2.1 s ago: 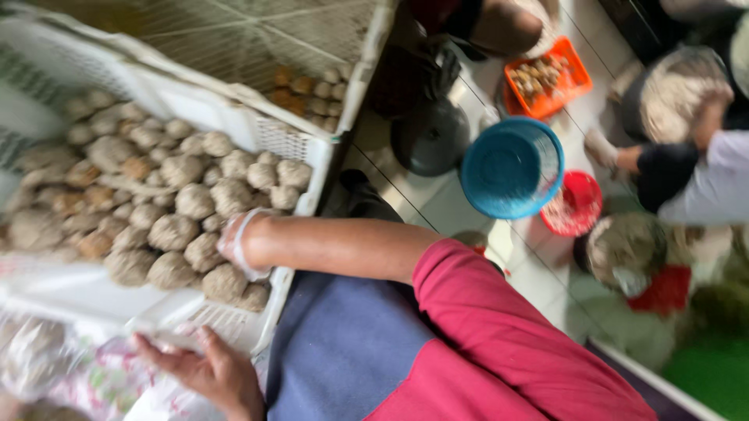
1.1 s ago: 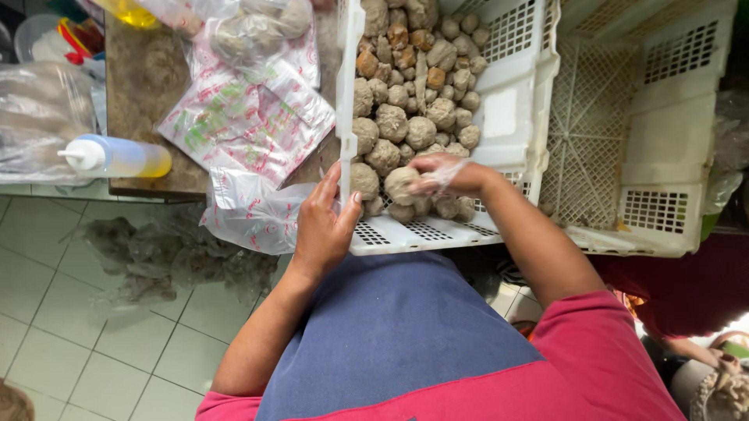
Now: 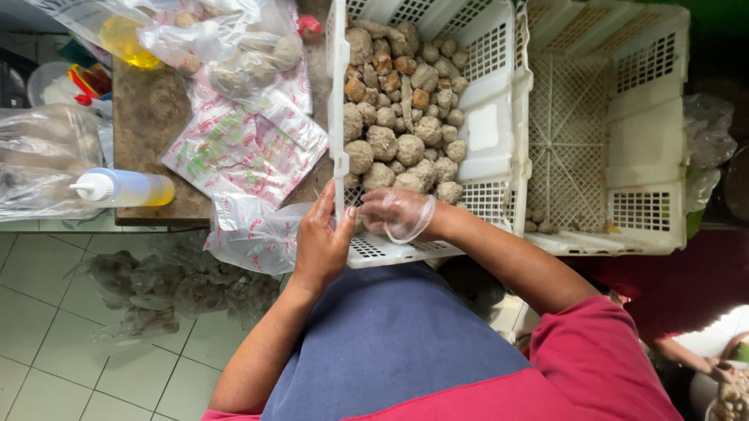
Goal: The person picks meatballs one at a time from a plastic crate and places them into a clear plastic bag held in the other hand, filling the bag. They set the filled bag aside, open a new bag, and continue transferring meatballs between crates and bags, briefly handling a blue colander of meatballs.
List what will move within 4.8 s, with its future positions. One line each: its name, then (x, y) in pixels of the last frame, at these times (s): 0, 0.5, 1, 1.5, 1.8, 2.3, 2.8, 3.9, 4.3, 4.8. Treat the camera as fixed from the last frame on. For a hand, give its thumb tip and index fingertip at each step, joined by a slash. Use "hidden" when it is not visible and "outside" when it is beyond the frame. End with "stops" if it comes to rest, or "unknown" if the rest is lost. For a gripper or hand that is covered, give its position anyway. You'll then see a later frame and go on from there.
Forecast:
clear plastic bag: (258, 234) (258, 238) (259, 234) (256, 236) (258, 233) (262, 233) (265, 271) (239, 279) (257, 270) (250, 287)
left hand: (352, 208)/(333, 176) (350, 208)/(335, 176) (349, 208)/(333, 177) (348, 210)/(331, 178) (349, 210)/(330, 180) (346, 214)/(327, 186) (318, 256)/(315, 234) (299, 277)/(303, 276) (319, 268)/(321, 267) (308, 275)/(313, 273)
right hand: (370, 222)/(363, 205) (352, 196)/(352, 176) (343, 175)/(341, 151) (432, 144)/(416, 127) (450, 172)/(438, 153) (427, 204)/(420, 166) (473, 237)/(474, 215) (441, 175)/(446, 153) (431, 179)/(435, 164) (408, 140)/(402, 150)

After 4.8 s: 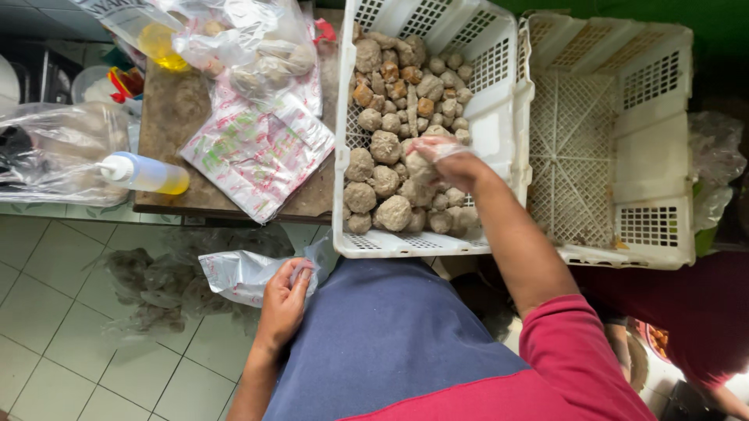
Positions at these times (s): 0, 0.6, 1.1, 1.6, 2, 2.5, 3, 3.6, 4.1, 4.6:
clear plastic bag: (252, 277) (245, 272) (260, 261) (345, 299) (350, 295) (303, 286) (275, 260) (261, 223) stops
left hand: (308, 270)/(313, 269) (295, 278)/(295, 264) (293, 302)/(311, 282) (319, 349)/(338, 317) (303, 315)/(306, 305) (248, 274)/(268, 273) (225, 249)/(243, 238) (300, 211)/(298, 212) (307, 209)/(302, 207) (310, 209)/(307, 206)
right hand: (413, 146)/(407, 157) (372, 163)/(372, 138) (321, 296)/(317, 290) (384, 289)/(394, 267) (373, 298)/(377, 275) (324, 310)/(324, 290) (419, 314)/(385, 301) (504, 222)/(498, 194) (499, 227)/(491, 204) (499, 241)/(488, 219)

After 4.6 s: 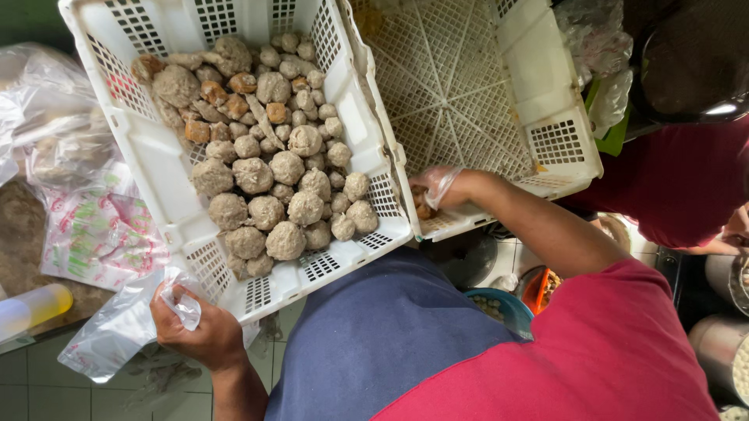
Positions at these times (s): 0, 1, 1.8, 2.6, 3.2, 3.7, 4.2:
clear plastic bag: (123, 327) (123, 325) (113, 341) (146, 349) (88, 372) (112, 274) (116, 274)
large gray meatball: hidden hidden hidden (323, 185) (265, 249) hidden hidden
left hand: (175, 286)/(174, 281) (179, 280)/(176, 271) (171, 308)/(147, 291) (167, 338)/(176, 328) (140, 378)/(146, 368) (56, 361)/(66, 355) (90, 320)/(108, 308)
right hand: (420, 203)/(405, 183) (440, 195)/(435, 182) (324, 201)/(298, 191) (326, 150)/(319, 160) (182, 345)/(192, 343) (115, 231)/(127, 215) (110, 285)/(100, 261)

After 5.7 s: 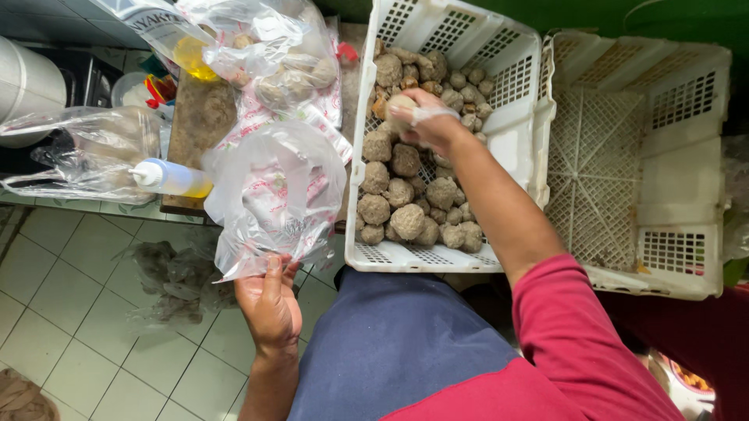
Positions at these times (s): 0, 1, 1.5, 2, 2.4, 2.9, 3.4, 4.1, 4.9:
clear plastic bag: (275, 196) (273, 196) (271, 197) (274, 195) (278, 196) (274, 195) (263, 203) (257, 168) (257, 168)
large gray meatball: (401, 110) (383, 117) stops
large gray meatball: hidden hidden (452, 104) (448, 105) (445, 106) (441, 147) (485, 163) (485, 163) (458, 158)
left hand: (272, 261)/(255, 240) (261, 258)/(260, 247) (262, 255)/(263, 245) (261, 262)/(264, 252) (262, 260)/(267, 251) (262, 259)/(265, 250) (260, 262)/(257, 244) (254, 259)/(236, 239) (374, 224)/(350, 183)
right hand: (394, 112)/(396, 100) (432, 175)/(438, 151) (468, 147)/(474, 127) (438, 119)/(443, 92) (427, 110)/(437, 94) (427, 163)/(432, 141) (482, 203)/(483, 187) (475, 240)/(490, 221) (446, 167)/(451, 148)

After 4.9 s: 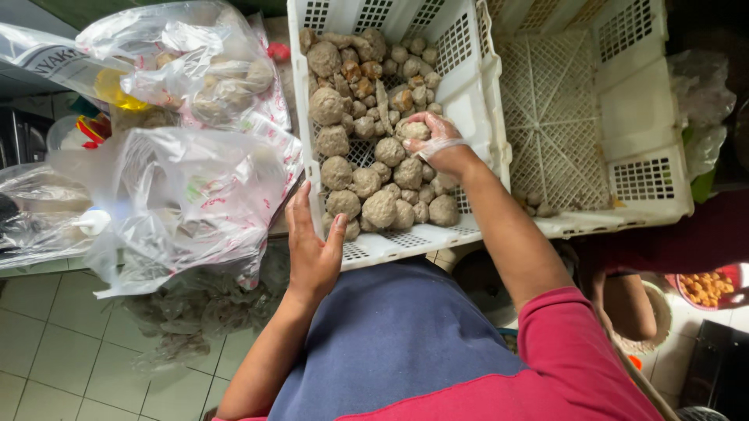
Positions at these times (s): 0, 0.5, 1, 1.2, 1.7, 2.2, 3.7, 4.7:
white plastic crate of meatballs: (392, 129) (387, 125) (385, 124) (385, 117) (396, 114) (394, 123) (372, 111) (388, 115)
left hand: (339, 218)/(304, 183) (328, 213)/(297, 186) (345, 218)/(327, 190) (380, 237)/(379, 214) (388, 278)/(385, 240) (383, 277)/(379, 243) (380, 247)/(373, 216) (380, 216)/(368, 167)
right hand: (404, 144)/(405, 124) (405, 96)/(402, 77) (445, 138)/(442, 127) (470, 200)/(473, 189) (451, 223)/(461, 212) (463, 305)/(488, 297) (553, 180)/(561, 164) (488, 319)/(498, 308)

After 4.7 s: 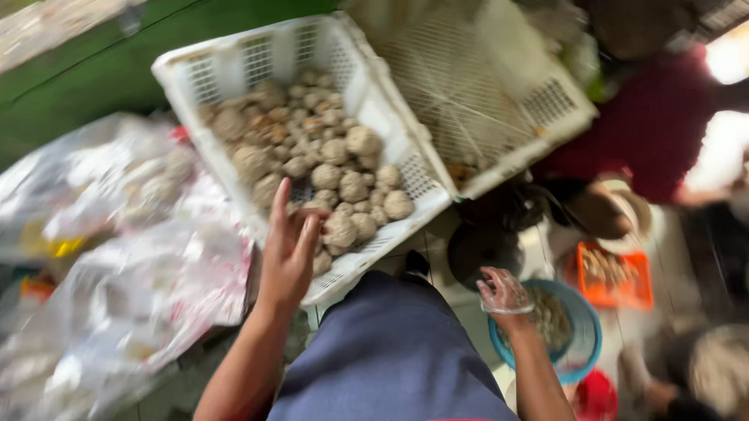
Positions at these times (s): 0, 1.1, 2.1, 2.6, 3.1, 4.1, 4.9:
blue plastic colander: (547, 331) (547, 331) (547, 331) (547, 331) (547, 331) (545, 352) (658, 315)
left hand: (328, 232)/(299, 196) (345, 284)/(352, 263) (382, 281)/(379, 263) (468, 349)/(475, 327) (557, 333)/(538, 312) (579, 310)/(571, 314) (580, 253)/(581, 234)
right hand: (479, 282)/(484, 268) outside outside outside outside (606, 411)/(602, 416) outside

